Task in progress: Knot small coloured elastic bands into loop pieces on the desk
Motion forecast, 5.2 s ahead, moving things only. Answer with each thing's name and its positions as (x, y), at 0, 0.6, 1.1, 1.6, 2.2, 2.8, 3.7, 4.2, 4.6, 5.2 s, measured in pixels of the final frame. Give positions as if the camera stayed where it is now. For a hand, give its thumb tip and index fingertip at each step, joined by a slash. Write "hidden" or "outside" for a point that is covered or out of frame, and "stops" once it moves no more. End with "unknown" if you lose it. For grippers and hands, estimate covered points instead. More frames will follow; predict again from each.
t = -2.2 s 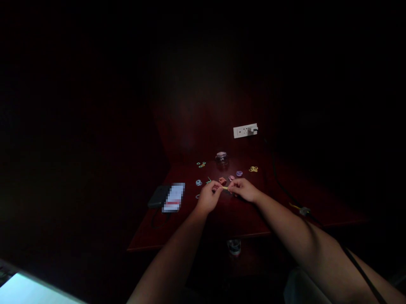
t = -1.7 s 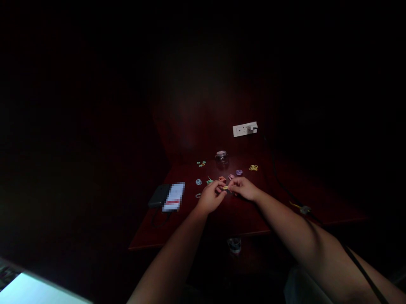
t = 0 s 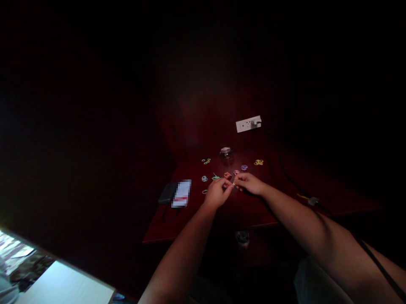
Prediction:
left hand: (232, 186)/(232, 186) (230, 185)/(230, 185) (231, 185)/(231, 185) (232, 187)/(231, 185) (230, 185)/(230, 185) (229, 185)/(229, 186) (230, 190)/(229, 191) (232, 194)/(233, 194) (233, 194)/(233, 194) (231, 192)/(232, 190)
right hand: (234, 179)/(237, 184) (233, 183)/(233, 182) (233, 184)/(234, 184) (233, 185)/(235, 185) (233, 185)/(234, 184) (233, 183)/(235, 184) (235, 189)/(235, 190) (236, 186)/(236, 188) (236, 189)/(235, 190) (234, 191)/(236, 192)

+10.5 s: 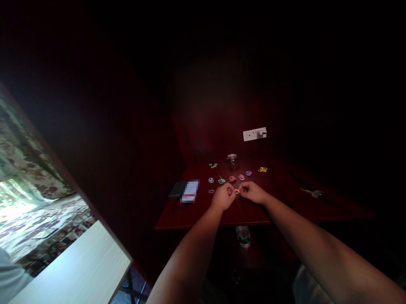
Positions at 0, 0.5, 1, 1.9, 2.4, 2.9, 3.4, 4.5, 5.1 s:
right hand: (240, 194)/(239, 194) (240, 192)/(241, 192) (239, 193)/(240, 194) (241, 189)/(242, 191) (240, 190)/(241, 192) (240, 189)/(239, 189) (242, 186)/(241, 184) (240, 188)/(241, 189) (240, 188)/(240, 189)

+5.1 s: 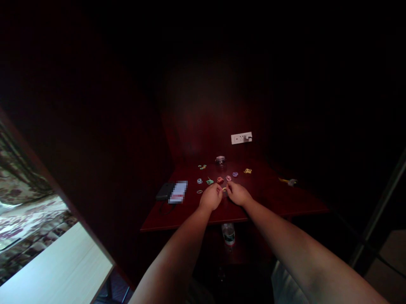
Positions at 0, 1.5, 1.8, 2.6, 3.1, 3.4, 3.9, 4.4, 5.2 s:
yellow elastic band: (225, 190) (248, 166) (247, 168) (232, 170) (227, 177) (228, 177) (242, 169) (245, 170) (247, 170)
left hand: (221, 191)/(221, 191) (224, 193)/(224, 192) (225, 194)/(224, 192) (224, 186)/(223, 184) (226, 178)/(227, 181) (227, 179)/(227, 182) (228, 181)/(228, 184) (228, 182)/(229, 186) (214, 171)/(215, 172)
right hand: (227, 189)/(227, 189) (250, 166)/(249, 169) (249, 168)/(249, 171) (235, 171)/(236, 173) (227, 176)/(229, 178) (229, 176)/(232, 177) (243, 169)/(244, 171) (248, 169)/(248, 171) (231, 171)/(233, 173)

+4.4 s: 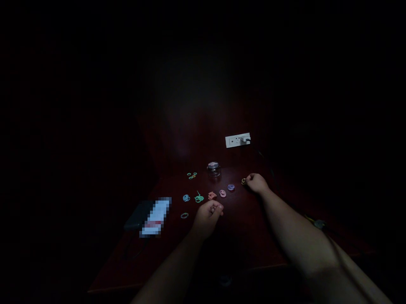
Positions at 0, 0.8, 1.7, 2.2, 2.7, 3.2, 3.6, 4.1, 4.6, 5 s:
knotted green elastic band: (191, 178) (191, 178) (191, 176) (195, 183) (211, 205) (212, 206) (210, 206) (210, 209) stops
left hand: (222, 205)/(223, 209) (204, 188)/(205, 188) (191, 176)/(190, 178) (195, 181)/(195, 182) (212, 205)/(209, 205) (212, 209)/(211, 204) (211, 206)/(209, 204) (210, 206)/(209, 205) (212, 208)/(211, 202) (212, 208)/(212, 205)
right hand: (247, 180)/(248, 182) (227, 186)/(229, 188) (195, 216)/(199, 217) (200, 204)/(204, 208) (214, 207)/(209, 205) (214, 206)/(213, 205) (214, 208)/(211, 209) (210, 212)/(209, 210) (212, 208)/(214, 208) (213, 211)/(216, 210)

